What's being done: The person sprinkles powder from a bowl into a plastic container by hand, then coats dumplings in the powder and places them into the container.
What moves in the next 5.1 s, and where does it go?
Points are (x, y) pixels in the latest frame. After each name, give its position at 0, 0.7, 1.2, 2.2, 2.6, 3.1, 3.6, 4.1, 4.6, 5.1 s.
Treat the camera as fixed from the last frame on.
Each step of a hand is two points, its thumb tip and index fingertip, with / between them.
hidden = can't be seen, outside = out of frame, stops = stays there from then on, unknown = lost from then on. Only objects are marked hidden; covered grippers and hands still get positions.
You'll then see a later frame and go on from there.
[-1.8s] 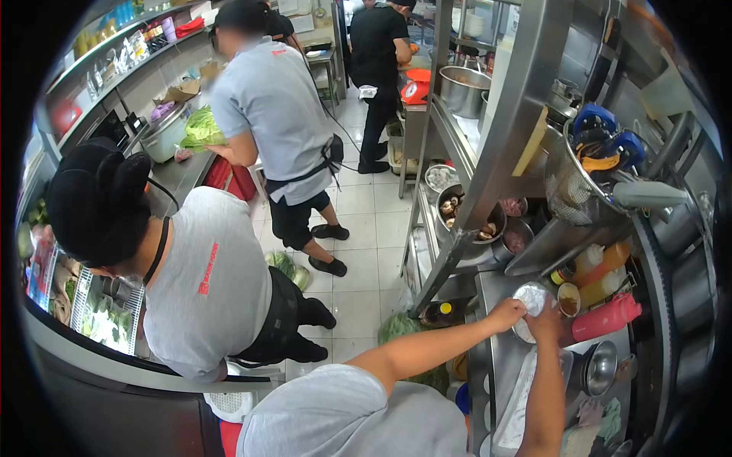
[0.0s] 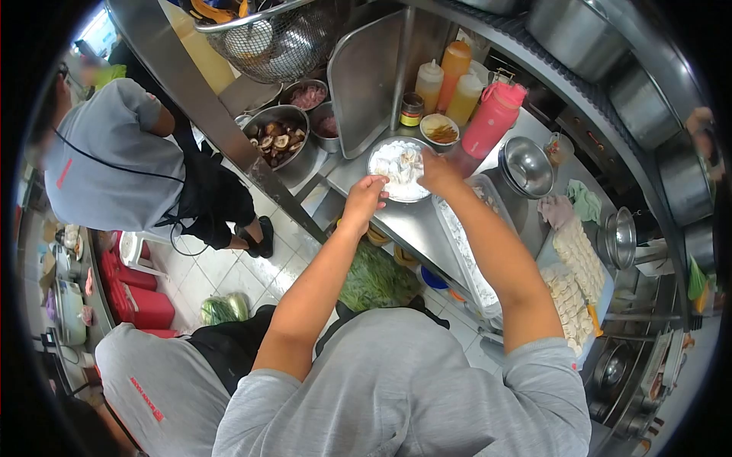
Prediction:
powder-coated dumpling: hidden hidden (415, 176) (457, 193) (448, 205) stops
powder-coated dumpling: hidden hidden hidden hidden hidden (429, 170) (415, 169) (461, 191) (453, 198) hidden
right hand: (424, 173)/(426, 151) (434, 164)/(431, 159) (417, 188)/(424, 171) (453, 195)/(463, 186) (449, 215)/(450, 197) (431, 176)/(432, 163) (416, 179)/(418, 154) (457, 196)/(471, 183) (452, 204)/(458, 188) (419, 166)/(414, 151)

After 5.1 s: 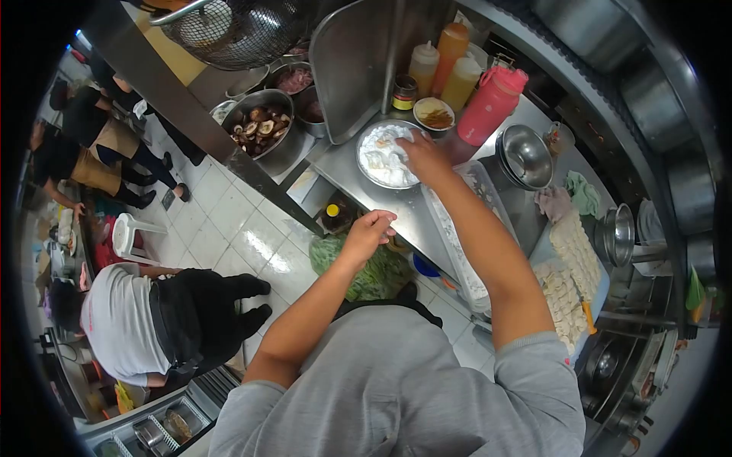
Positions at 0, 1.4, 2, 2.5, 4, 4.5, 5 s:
powder-coated dumpling: (403, 143) (399, 156) (468, 163) (469, 183) hidden (468, 178) (468, 178)
powder-coated dumpling: hidden hidden hidden (385, 144) (446, 147) (480, 204) (466, 209)
left hand: (388, 214)/(395, 216) (378, 222)/(385, 223) (376, 223)/(383, 224) (399, 223)/(405, 225) (369, 221)/(376, 222) (395, 228)/(400, 229) (392, 228)/(399, 229)
right hand: (410, 153)/(405, 137) (402, 159)/(404, 145) (463, 168)/(470, 148) (466, 192)/(474, 175) (440, 151)/(437, 136) (477, 194)/(475, 184) (461, 218)/(469, 196)

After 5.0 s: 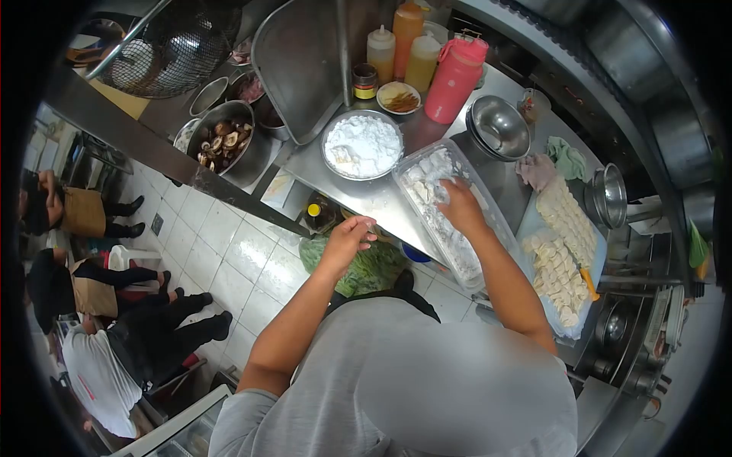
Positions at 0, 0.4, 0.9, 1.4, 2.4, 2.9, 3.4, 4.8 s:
powder-coated dumpling: (441, 190) (430, 188) (429, 192) (417, 188) hidden hidden hidden hidden
powder-coated dumpling: (343, 154) (343, 154) (343, 154) (343, 154) (340, 153) (431, 163) (435, 185) hidden
left hand: (367, 220)/(374, 220) (366, 222)/(373, 222) (373, 218)/(381, 219) (405, 216)/(411, 216) (368, 224)/(376, 224) (382, 221)/(388, 221) (385, 221)/(392, 222) (352, 219)/(359, 218)
right hand: (438, 200)/(443, 176) (424, 194)/(435, 174) (427, 202)/(432, 178) (419, 202)/(417, 183) (347, 163)/(343, 135) (442, 183)/(428, 165) (432, 194)/(436, 171) (373, 158)/(358, 158)

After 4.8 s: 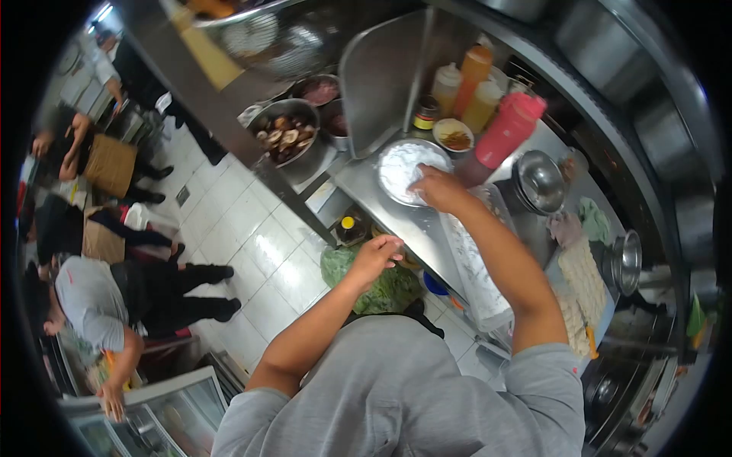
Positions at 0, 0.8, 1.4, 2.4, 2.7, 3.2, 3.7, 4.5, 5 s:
handful of raw dumplings: hidden (571, 303) (556, 297) (567, 299) (572, 282) (564, 270) (497, 243) (452, 199) (423, 175)
left hand: (395, 241)/(401, 241) (551, 312)/(557, 307) (550, 281)/(550, 277) (575, 287)/(572, 283) (573, 273)/(569, 270) (567, 242)/(576, 258) (508, 218)/(504, 222) (407, 155)/(403, 134) (409, 157)/(407, 151)
right hand: (424, 188)/(410, 185) (574, 317)/(582, 306) (553, 308)/(568, 283) (569, 292)/(571, 280) (580, 275)/(584, 269) (582, 263)/(582, 252) (550, 303)/(553, 282) (445, 175)/(444, 164) (554, 251)/(542, 237)

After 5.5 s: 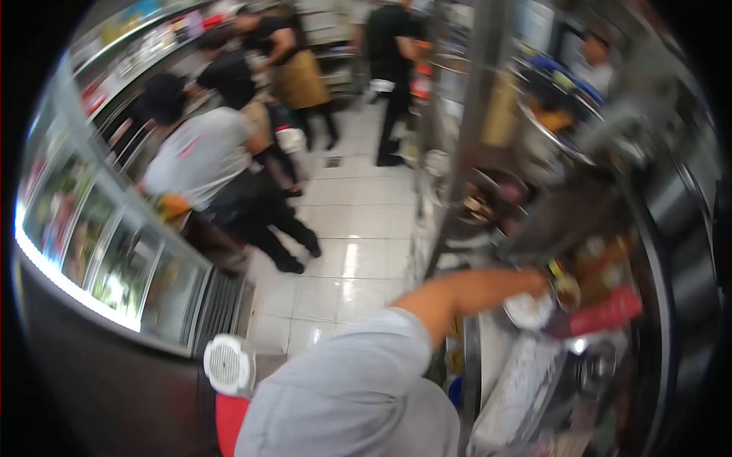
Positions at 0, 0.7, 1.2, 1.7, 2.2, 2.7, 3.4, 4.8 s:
handful of raw dumplings: outside outside outside outside outside outside outside (551, 280)
left hand: (533, 287)/(535, 280) (534, 292)/(537, 282) outside outside outside outside outside (547, 284)/(555, 275)
right hand: (546, 455)/(548, 448) outside outside outside outside outside outside (556, 284)/(565, 269)

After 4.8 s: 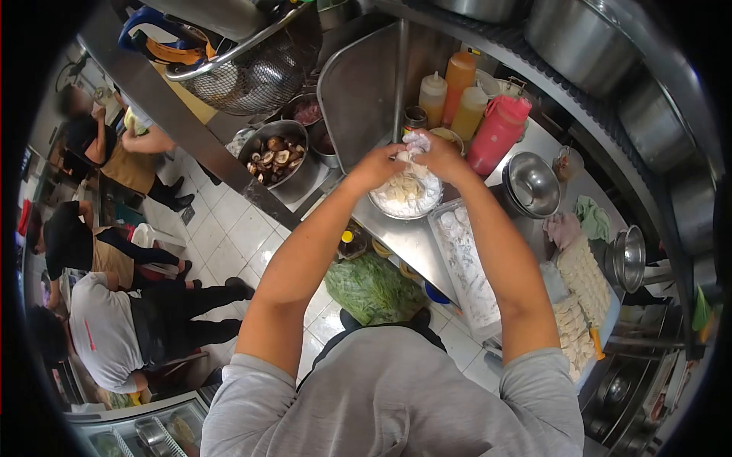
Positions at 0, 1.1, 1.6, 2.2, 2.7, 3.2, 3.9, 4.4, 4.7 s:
handful of raw dumplings: (407, 155) (391, 176) (394, 190) (399, 183) (388, 177) (396, 182) (399, 192) (391, 185) (393, 186)
left hand: (405, 163)/(408, 146) (371, 185)/(371, 180) (390, 214)/(371, 197) (393, 216)/(376, 203) (385, 213)/(375, 204) (379, 191)/(371, 173) (381, 191)/(376, 177) (375, 187)/(374, 175) (374, 186)/(374, 175)
right hand: (414, 155)/(412, 133) (415, 174)/(401, 147) (407, 191)/(403, 160) (407, 190)/(405, 157) (404, 174)/(397, 149) (412, 187)/(407, 155) (422, 197)/(411, 167) (395, 200)/(402, 158) (405, 182)/(405, 153)

